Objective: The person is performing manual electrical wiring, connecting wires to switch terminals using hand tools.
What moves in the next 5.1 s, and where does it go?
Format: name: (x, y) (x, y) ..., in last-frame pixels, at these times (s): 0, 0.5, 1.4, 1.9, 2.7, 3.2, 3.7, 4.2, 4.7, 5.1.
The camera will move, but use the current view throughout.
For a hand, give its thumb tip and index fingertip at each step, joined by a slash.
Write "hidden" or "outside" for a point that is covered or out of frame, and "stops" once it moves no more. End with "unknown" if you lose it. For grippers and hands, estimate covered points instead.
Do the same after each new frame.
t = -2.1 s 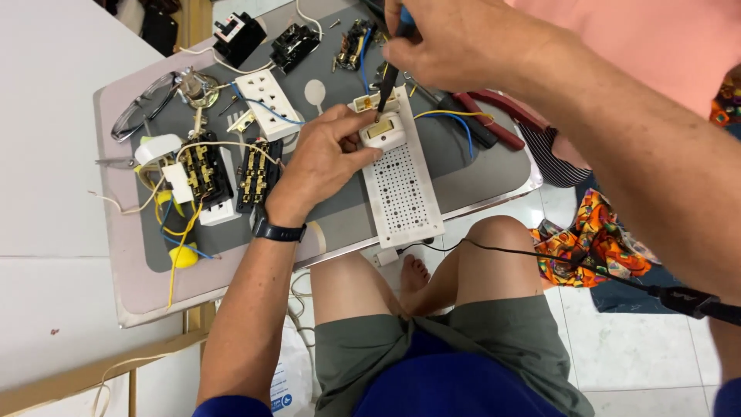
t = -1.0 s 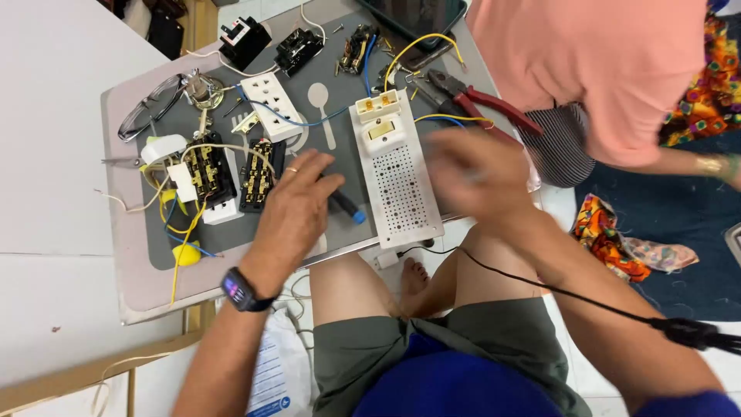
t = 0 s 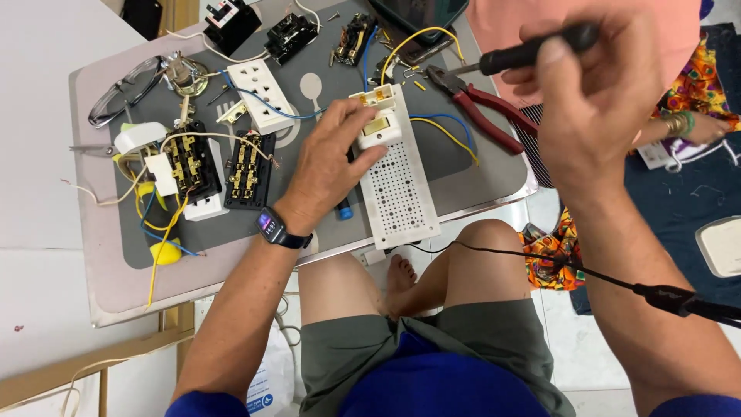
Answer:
large black-handled screwdriver: (519, 56) (377, 62) (366, 64) (356, 65) (340, 66) (355, 70) (379, 69) (373, 75) (363, 75) (379, 68)
right hand: (549, 44)/(565, 31) (411, 36)/(413, 18) (403, 34)/(404, 20) (398, 38)/(392, 15) (379, 60)/(384, 54) (389, 60)/(403, 71) (438, 53)/(429, 59) (416, 68)/(399, 65) (411, 61)/(392, 69) (412, 63)/(405, 45)

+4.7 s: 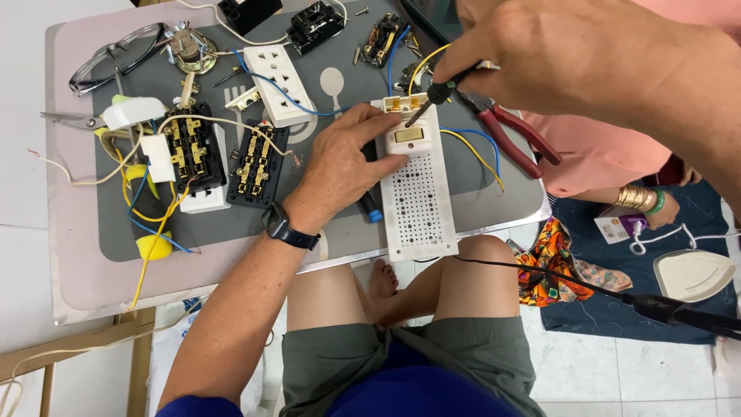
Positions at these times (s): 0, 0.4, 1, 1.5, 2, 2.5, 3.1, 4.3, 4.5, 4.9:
large black-handled screwdriver: (452, 83) (460, 76) (457, 76) (445, 81) (441, 67) (434, 78) (443, 83) (417, 98) (423, 82) (416, 88)
left hand: (404, 159)/(401, 117) (402, 159)/(401, 116) (402, 159)/(401, 115) (402, 158)/(399, 116) (402, 158)/(399, 116) (402, 157)/(399, 117) (400, 157)/(398, 128) (414, 116)/(397, 135) (414, 114)/(387, 134) (419, 105)/(390, 126)
right hand: (467, 72)/(444, 77) (462, 73)/(455, 53) (456, 74)/(454, 56) (488, 59)/(481, 69) (449, 88)/(448, 58) (438, 93)/(458, 82) (459, 104)/(448, 60) (417, 73)/(445, 61) (412, 84)/(433, 58) (416, 79)/(424, 70)

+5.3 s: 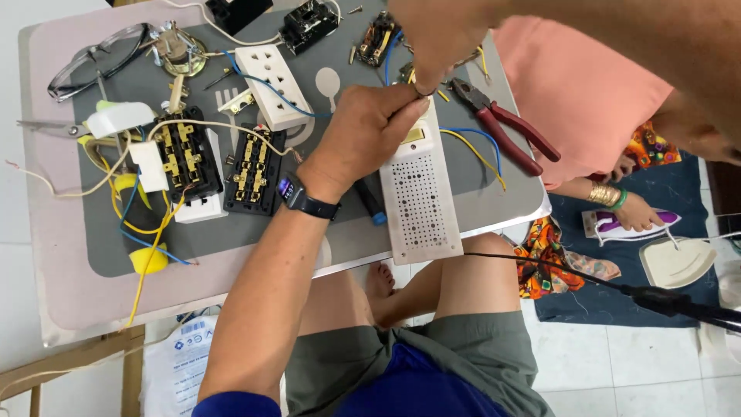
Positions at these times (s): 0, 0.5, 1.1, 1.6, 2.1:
large black-handled screwdriver: (415, 81) (417, 91) (423, 95) (428, 98) (423, 76)
left hand: (423, 104)/(401, 122) (417, 112)/(400, 125) (417, 115)/(391, 136) (419, 121)/(387, 137) (417, 123)/(385, 140)
right hand: (426, 92)/(447, 64) (414, 98)/(434, 87) (417, 82)/(430, 68) (426, 75)/(447, 75) (422, 80)/(417, 77)

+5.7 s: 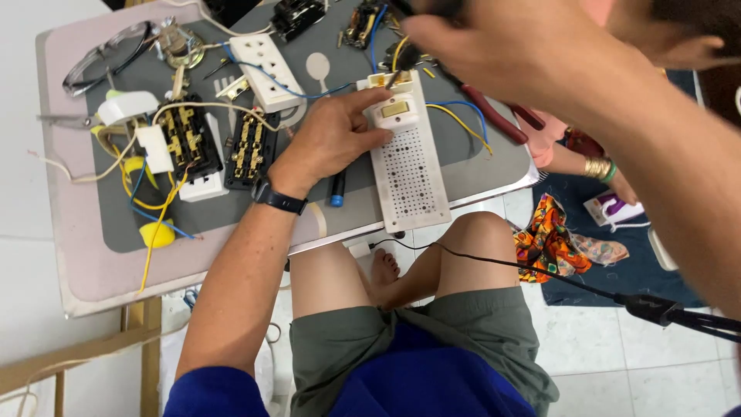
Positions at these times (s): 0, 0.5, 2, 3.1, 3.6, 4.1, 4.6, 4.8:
large black-handled screwdriver: (412, 52) (447, 80) (495, 150) (502, 131) stops
white perforated board with switch, fuse holder and wires: (405, 153) (405, 153) (418, 153) (439, 88) (453, 104) (489, 121) (520, 137) (504, 140)
left hand: (388, 135)/(390, 95) (390, 137)/(394, 96) (405, 137)/(406, 101) (392, 102)/(375, 55) (416, 117)/(393, 67) (456, 127)/(439, 76) (513, 148)/(556, 74) (508, 152)/(549, 85)
right hand: (422, 21)/(455, 33) (453, 52)/(454, 58) (489, 147)/(486, 135) (479, 200)/(484, 156) (486, 215)/(493, 179) (500, 205)/(515, 168) (536, 183)/(520, 148) (521, 189)/(502, 155)

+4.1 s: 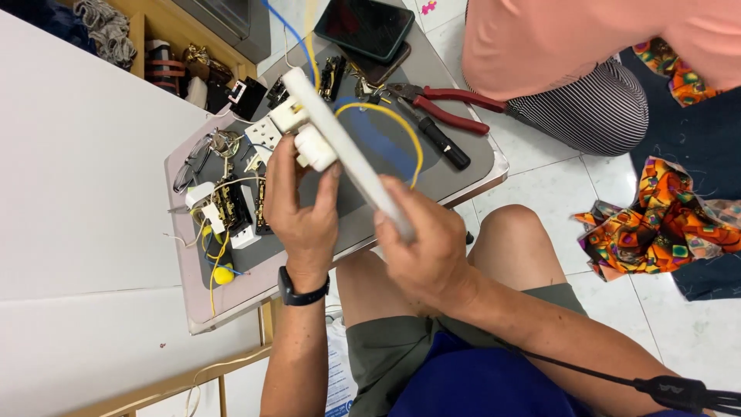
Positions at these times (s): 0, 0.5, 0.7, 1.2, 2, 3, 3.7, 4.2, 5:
small screwdriver with blue cap: hidden hidden hidden hidden (317, 203) (351, 120) (328, 125) (330, 126) (357, 131)
white perforated board with switch, fuse holder and wires: (347, 153) (361, 161) (359, 165) (373, 170) (373, 186) stops
left hand: (332, 163)/(289, 136) (338, 177)/(301, 129) (336, 181)/(314, 133) (362, 182)/(310, 136) (314, 218)/(305, 209) (364, 174)/(348, 143) stops
right hand: (389, 216)/(386, 182) (421, 189)/(411, 158) (419, 195)/(412, 165) (425, 194)/(424, 169) (401, 174)/(399, 161) (329, 103)/(328, 99) (300, 120)/(285, 114) (303, 110)/(282, 101) (325, 107)/(321, 108)

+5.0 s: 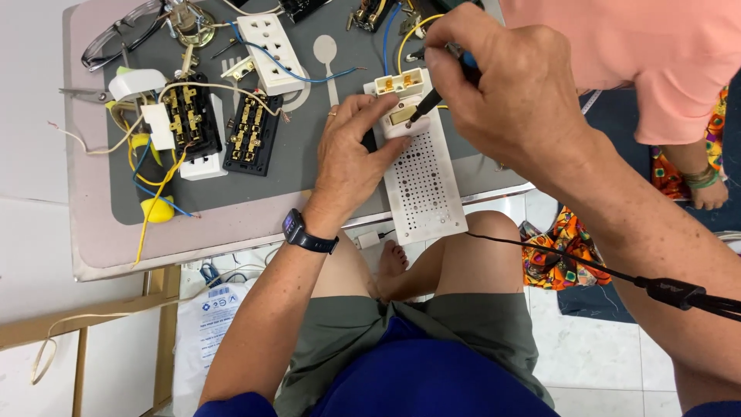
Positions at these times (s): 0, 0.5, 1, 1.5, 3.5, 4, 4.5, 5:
small screwdriver with blue cap: (440, 91) (429, 99) (419, 107) (401, 94) hidden hidden hidden (456, 265)
left hand: (408, 138)/(398, 97) (403, 140)/(398, 101) (400, 139)/(396, 99) (401, 141)/(396, 105) (401, 131)/(403, 90) (394, 129)/(404, 92) (388, 132)/(404, 80) (391, 116)/(405, 76)
right hand: (442, 45)/(437, 45) (397, 94)/(388, 55) (415, 69)/(415, 61) (384, 95)/(387, 67) unknown

